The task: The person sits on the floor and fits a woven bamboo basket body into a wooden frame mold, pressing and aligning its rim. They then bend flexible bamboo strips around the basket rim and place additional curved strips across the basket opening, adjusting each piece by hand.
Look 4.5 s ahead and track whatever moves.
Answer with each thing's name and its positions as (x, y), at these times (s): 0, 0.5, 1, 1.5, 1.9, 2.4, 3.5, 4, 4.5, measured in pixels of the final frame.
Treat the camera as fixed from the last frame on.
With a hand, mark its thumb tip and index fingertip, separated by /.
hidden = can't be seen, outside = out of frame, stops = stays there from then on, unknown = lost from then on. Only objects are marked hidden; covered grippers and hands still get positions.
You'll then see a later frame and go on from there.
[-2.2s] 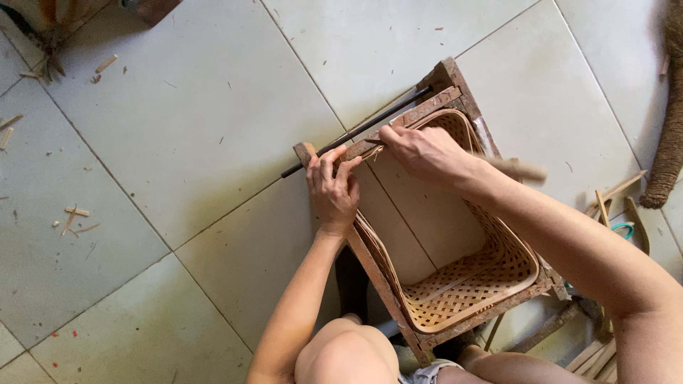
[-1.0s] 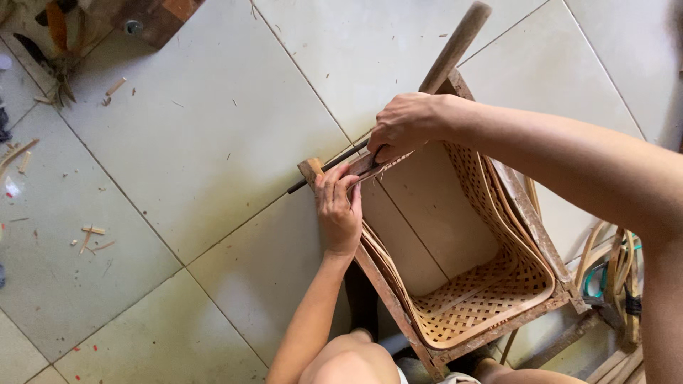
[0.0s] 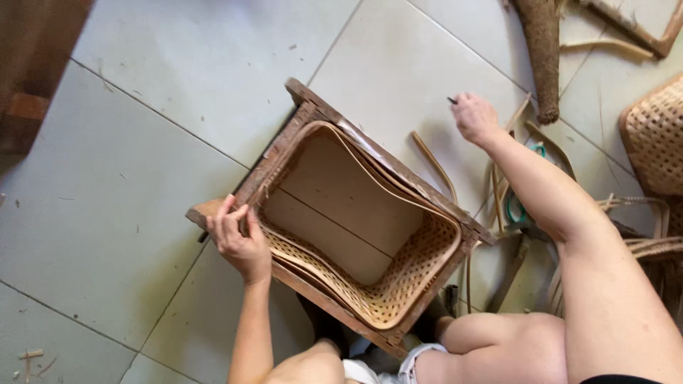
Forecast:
knife with wooden handle: (475, 115) (473, 147) stops
curved bamboo strip: (438, 165) (465, 74) (396, 183) (382, 168) (366, 177) (363, 180) (356, 182) (353, 187) (345, 184)
left hand: (249, 209)/(244, 211) (259, 205)/(251, 182) (435, 227)/(432, 222) (429, 224)/(428, 222) (410, 210)/(404, 195) (410, 211)/(406, 206) (390, 215)/(386, 214) (374, 207)/(369, 200) (330, 182)/(334, 176)
right hand: (439, 104)/(445, 102) (437, 61)/(445, 58) (344, 127)/(352, 128) (338, 131)/(350, 124) (325, 132)/(325, 127) (325, 141)/(325, 137) (384, 191)/(385, 157) (375, 196)/(384, 161) (378, 201)/(383, 165)

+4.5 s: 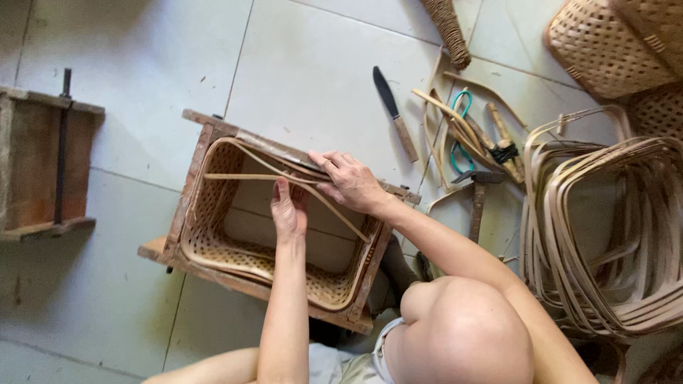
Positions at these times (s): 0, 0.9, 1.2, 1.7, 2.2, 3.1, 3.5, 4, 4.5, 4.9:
wooden frame mold: (283, 224) (283, 224) (283, 224) (283, 224) (283, 224) (283, 224) (283, 224) (264, 173) (259, 153) (272, 191)
woven bamboo basket body: (281, 224) (281, 224) (281, 224) (281, 224) (281, 224) (281, 224) (281, 224) (265, 174) (260, 151) (274, 188)
curved bamboo strip: (292, 180) (294, 168) (298, 160) (301, 155) (303, 150) stops
curved bamboo strip: (427, 133) (409, 116) (454, 121) (257, 225) (246, 228) (273, 210) (246, 201) stops
left hand: (280, 182)/(285, 176) (282, 162)/(286, 160) (286, 155)/(293, 151) (342, 228)/(339, 211) (349, 229)/(346, 219) (336, 210)/(331, 209) (275, 211)/(269, 199) (65, 317)/(55, 301) (298, 226)/(284, 197) (324, 261)/(309, 231)
right hand: (322, 187)/(314, 152) (441, 155)/(446, 150) (488, 101)/(494, 104) (189, 161)/(200, 163) (208, 183)/(230, 176) (257, 184)/(251, 174) (310, 211)/(315, 201) (346, 253)/(323, 231) (438, 118)/(435, 107) (449, 155)/(451, 147)

